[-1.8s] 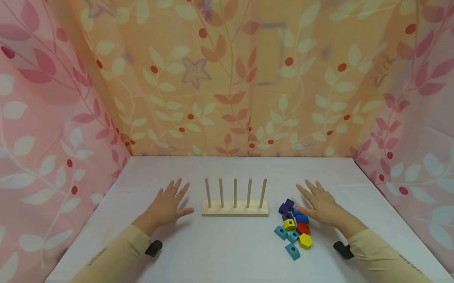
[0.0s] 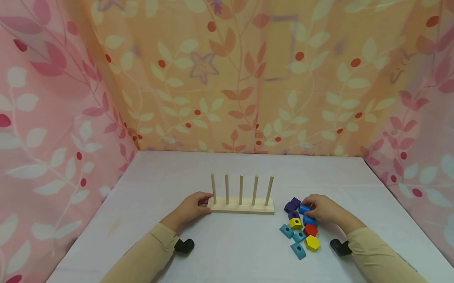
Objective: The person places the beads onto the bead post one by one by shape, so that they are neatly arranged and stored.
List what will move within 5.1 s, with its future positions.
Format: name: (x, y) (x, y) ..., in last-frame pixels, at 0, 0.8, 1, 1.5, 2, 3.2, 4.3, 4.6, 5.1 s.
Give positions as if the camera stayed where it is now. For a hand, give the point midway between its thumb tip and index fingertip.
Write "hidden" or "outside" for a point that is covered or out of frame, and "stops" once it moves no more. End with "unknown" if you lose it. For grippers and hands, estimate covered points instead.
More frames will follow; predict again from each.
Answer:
blue cylindrical bead: (304, 208) (306, 193) (303, 184) (284, 165) (252, 161) (213, 171) (215, 189) (214, 194) (215, 197)
right hand: (303, 213) (302, 195) (299, 186) (281, 166) (248, 163) (208, 172) (213, 191) (213, 196) (214, 199)

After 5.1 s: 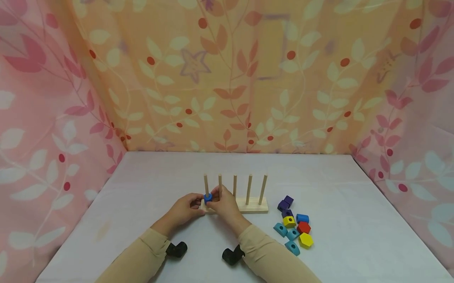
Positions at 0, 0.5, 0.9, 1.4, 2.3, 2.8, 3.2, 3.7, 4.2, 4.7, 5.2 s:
blue cylindrical bead: (303, 219) (303, 219) (303, 219) (303, 219) (303, 219) (303, 219) (303, 219) (303, 222) (303, 216) (295, 201) (280, 180)
right hand: (207, 199) (209, 196) (209, 184) (210, 171) (273, 172) (293, 195) (298, 211) (299, 220) (300, 220) (293, 204) (276, 183)

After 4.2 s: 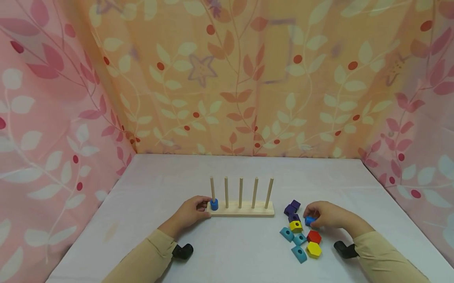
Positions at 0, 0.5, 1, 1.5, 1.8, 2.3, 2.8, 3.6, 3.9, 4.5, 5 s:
blue cylindrical bead: (310, 220) (302, 205) (286, 183) (253, 179) (232, 179) (211, 176) (212, 173) (211, 179) (212, 181) (213, 193) (214, 198)
right hand: (307, 225) (300, 208) (282, 186) (250, 182) (229, 181) (207, 175) (207, 173) (210, 178) (211, 182) (212, 194) (213, 199)

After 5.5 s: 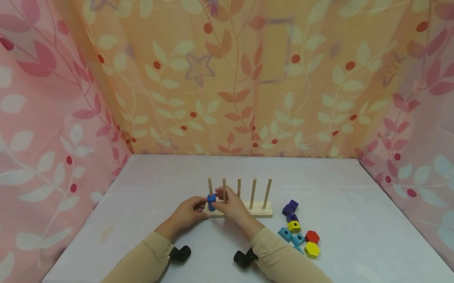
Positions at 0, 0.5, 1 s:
right hand: (212, 197) (219, 194) (232, 197)

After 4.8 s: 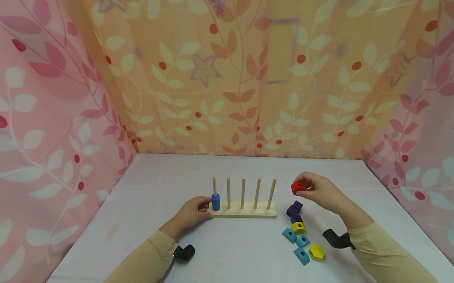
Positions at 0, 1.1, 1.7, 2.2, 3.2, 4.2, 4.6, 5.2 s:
red hexagonal bead: (298, 188) (235, 171) (229, 176) (228, 182) (229, 201) (229, 204) stops
right hand: (295, 190) (232, 171) (225, 175) (230, 176) (230, 200) (232, 202) (234, 198) (246, 196)

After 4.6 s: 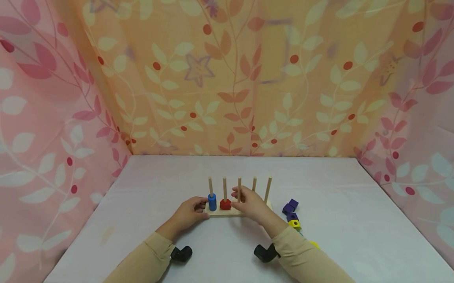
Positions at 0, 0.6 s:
right hand: (230, 198) (242, 196)

